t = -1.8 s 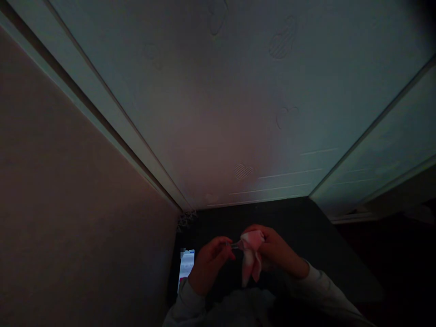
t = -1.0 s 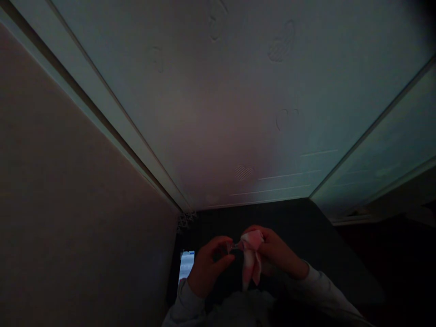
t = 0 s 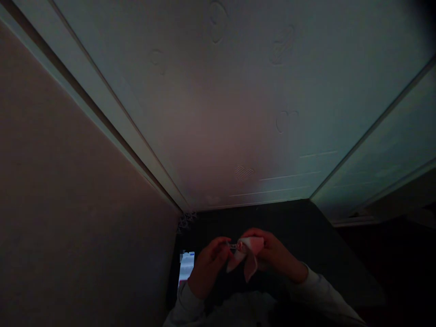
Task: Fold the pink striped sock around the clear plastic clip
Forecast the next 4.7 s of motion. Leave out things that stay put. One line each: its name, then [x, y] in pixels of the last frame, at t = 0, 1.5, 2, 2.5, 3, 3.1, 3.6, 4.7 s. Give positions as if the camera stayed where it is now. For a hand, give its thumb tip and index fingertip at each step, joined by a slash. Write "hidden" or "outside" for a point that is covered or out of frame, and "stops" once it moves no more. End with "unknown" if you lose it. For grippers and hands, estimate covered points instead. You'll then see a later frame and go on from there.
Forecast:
pink and white striped cloth: [249, 253] [254, 260] [252, 254] [249, 248] [252, 240] stops
small clear stemmed glass: [234, 246] [234, 251] [237, 248] [236, 246] [232, 237] [232, 237] [235, 239] [237, 247]
left hand: [229, 247]/[231, 242] [222, 242]/[229, 243] [230, 250]/[232, 240] [234, 254]/[231, 243] [228, 250]/[223, 243] [229, 250]/[224, 244] [233, 254]/[234, 237] [237, 257]/[238, 248]
right hand: [247, 251]/[242, 244] [244, 256]/[247, 256] [244, 251]/[245, 250] [245, 242]/[244, 241] [249, 237]/[243, 232] [249, 237]/[244, 230] [247, 241]/[240, 229] [241, 241]/[247, 244]

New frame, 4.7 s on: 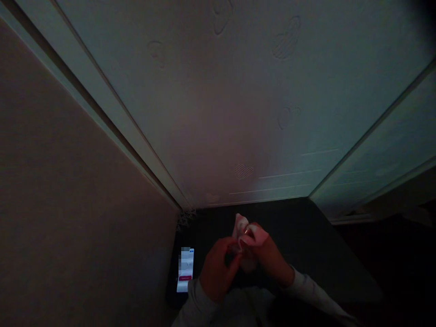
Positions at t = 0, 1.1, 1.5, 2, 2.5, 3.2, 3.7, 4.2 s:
pink and white striped cloth: [249, 236] [248, 240] [248, 242] [250, 248] [247, 245] [247, 251] [243, 254] [242, 258]
small clear stemmed glass: [238, 244] [238, 253] [235, 247] [235, 245] [234, 246] stops
left hand: [238, 255]/[239, 246] [229, 246]/[230, 239] [225, 243]/[226, 236] [230, 245]/[230, 234] [230, 245]/[229, 234] [230, 246]/[229, 236] stops
right hand: [241, 239]/[247, 242] [246, 245]/[241, 238] [244, 253]/[239, 238] [242, 250]/[239, 246] [245, 244]/[249, 236] [245, 249]/[235, 244] [244, 251]/[232, 246] [243, 252]/[230, 249]

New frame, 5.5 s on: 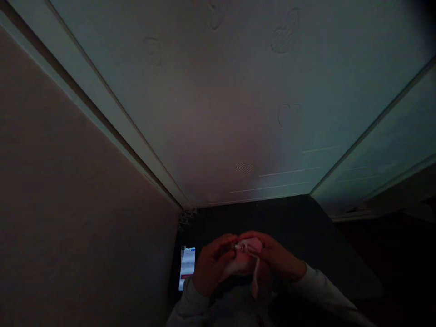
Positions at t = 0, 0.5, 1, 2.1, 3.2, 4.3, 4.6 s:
pink and white striped cloth: [249, 259] [253, 265] [245, 255] [239, 252] [237, 258] [250, 268] [254, 270]
small clear stemmed glass: [238, 247] [238, 250] [232, 245] [227, 247] [227, 247] [237, 250] [237, 250]
left hand: [233, 253]/[235, 239] [234, 255]/[238, 242] [226, 243]/[229, 240] [221, 239]/[223, 238] [225, 238]/[226, 247] [233, 259]/[235, 241] [232, 256]/[236, 241]
right hand: [246, 249]/[238, 242] [246, 250]/[241, 245] [240, 248]/[235, 243] [250, 249]/[238, 246] [241, 250]/[232, 248] [251, 264]/[242, 249] [250, 263]/[243, 251]

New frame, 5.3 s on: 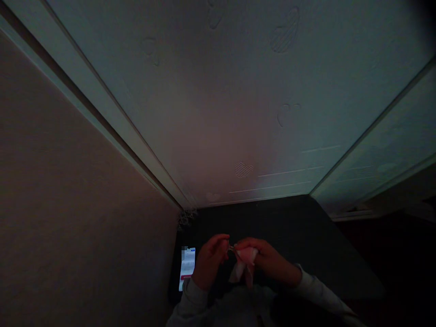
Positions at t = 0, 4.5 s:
pink and white striped cloth: [245, 262] [257, 286]
small clear stemmed glass: [232, 248] [247, 290]
left hand: [227, 241]/[230, 239] [248, 286]/[245, 283]
right hand: [245, 257]/[236, 252] [262, 291]/[252, 280]

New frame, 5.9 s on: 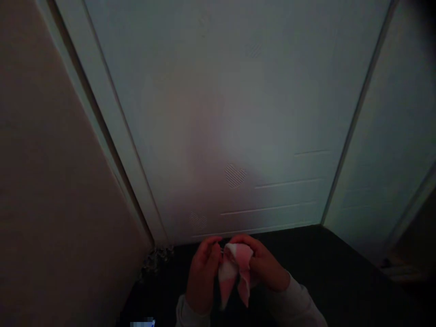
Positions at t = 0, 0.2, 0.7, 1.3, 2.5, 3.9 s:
pink and white striped cloth: [236, 266] [238, 266] [246, 282] [237, 276] [235, 287] [239, 286]
small clear stemmed glass: [222, 253] [223, 251] [223, 268] [217, 265] [217, 271] [222, 269]
left hand: [218, 241]/[220, 239] [220, 246]/[222, 242] [220, 269]/[222, 258] [212, 263]/[215, 254] [215, 260]/[217, 263] [219, 268]/[221, 256]
right hand: [244, 265]/[230, 247] [248, 269]/[229, 248] [245, 285]/[235, 277] [237, 282]/[230, 265] [240, 284]/[226, 271] [240, 278]/[220, 266]

